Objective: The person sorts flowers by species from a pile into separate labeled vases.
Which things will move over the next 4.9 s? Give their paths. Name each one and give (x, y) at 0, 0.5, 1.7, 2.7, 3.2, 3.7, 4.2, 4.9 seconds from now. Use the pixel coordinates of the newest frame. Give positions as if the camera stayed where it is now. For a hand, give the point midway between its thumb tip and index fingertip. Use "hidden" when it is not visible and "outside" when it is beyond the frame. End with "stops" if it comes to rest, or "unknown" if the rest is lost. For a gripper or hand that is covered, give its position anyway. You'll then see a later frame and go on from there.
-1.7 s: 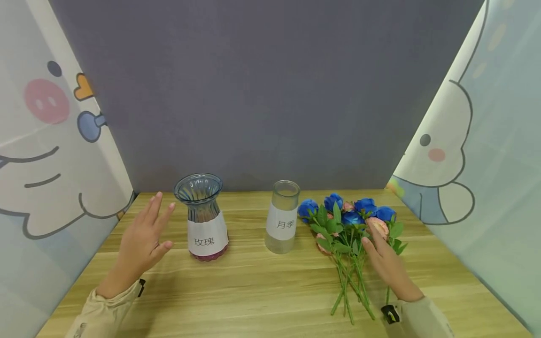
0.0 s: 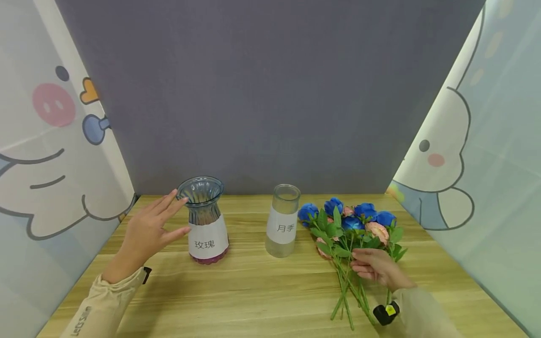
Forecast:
dark blue rose: (353, 223) (353, 223) (363, 212) (388, 194) (399, 185) (399, 180) (402, 176) (400, 182)
right hand: (355, 259) (353, 245) (360, 231) (383, 209) (389, 197) (388, 191) (389, 186) (388, 186)

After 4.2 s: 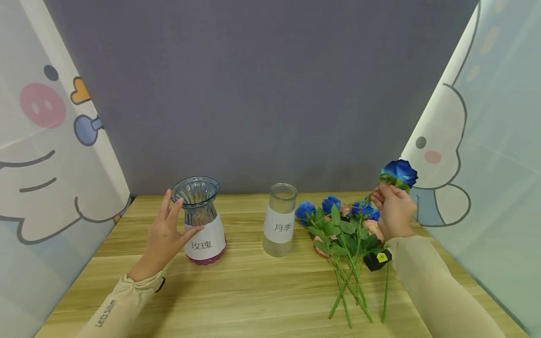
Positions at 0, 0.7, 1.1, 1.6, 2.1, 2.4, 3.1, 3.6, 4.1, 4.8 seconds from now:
dark blue rose: (399, 174) (397, 180) (389, 183) (368, 178) (350, 169) (337, 162) (318, 153) (310, 156) (301, 153) (274, 137)
right hand: (386, 184) (385, 184) (377, 185) (355, 180) (337, 173) (324, 168) (302, 158) (292, 160) (282, 157) (255, 148)

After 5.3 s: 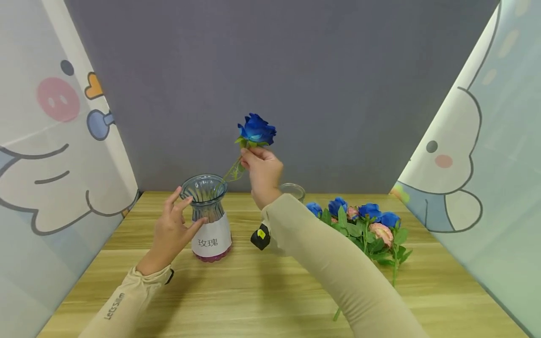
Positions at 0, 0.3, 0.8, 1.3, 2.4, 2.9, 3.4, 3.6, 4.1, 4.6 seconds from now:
dark blue rose: (256, 131) (247, 132) (234, 136) (218, 164) (197, 183) stops
right hand: (239, 148) (231, 150) (219, 156) (215, 173) (262, 180) (292, 195) (328, 210) (343, 213) (366, 226) (361, 249)

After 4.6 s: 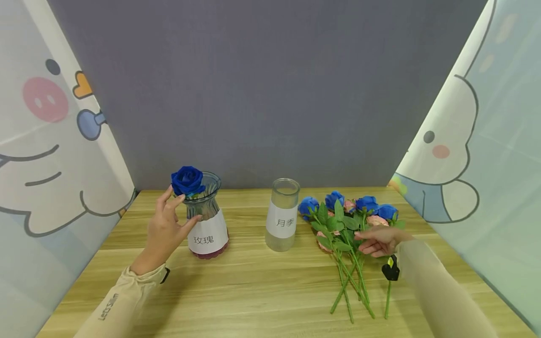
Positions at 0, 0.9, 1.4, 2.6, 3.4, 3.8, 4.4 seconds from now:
light blue rose: (335, 201) (335, 201) (335, 202) (352, 176) (364, 129) (350, 113) (388, 105)
right hand: (358, 241) (350, 245) (348, 247) (356, 220) (355, 179) (345, 169) (344, 147)

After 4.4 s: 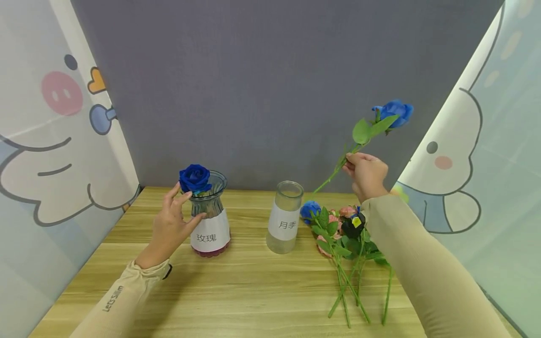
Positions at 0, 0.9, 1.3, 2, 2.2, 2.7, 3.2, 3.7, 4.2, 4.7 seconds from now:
light blue rose: (395, 115) (367, 140) (354, 141) (325, 127) (316, 114) (286, 92) (244, 66) (239, 72) (224, 91) (216, 105)
right hand: (349, 153) (313, 153) (297, 152) (268, 150) (261, 147) (240, 139) (221, 129) (217, 136) (210, 150) (203, 165)

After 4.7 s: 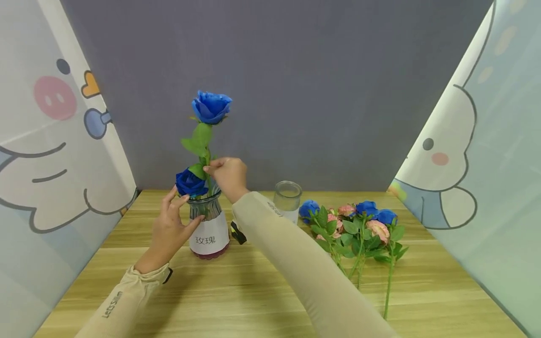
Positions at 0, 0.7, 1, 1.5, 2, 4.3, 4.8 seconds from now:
light blue rose: (211, 107) (222, 140) (217, 162) stops
right hand: (200, 167) (218, 184) (243, 193) (287, 190) (329, 198) unknown

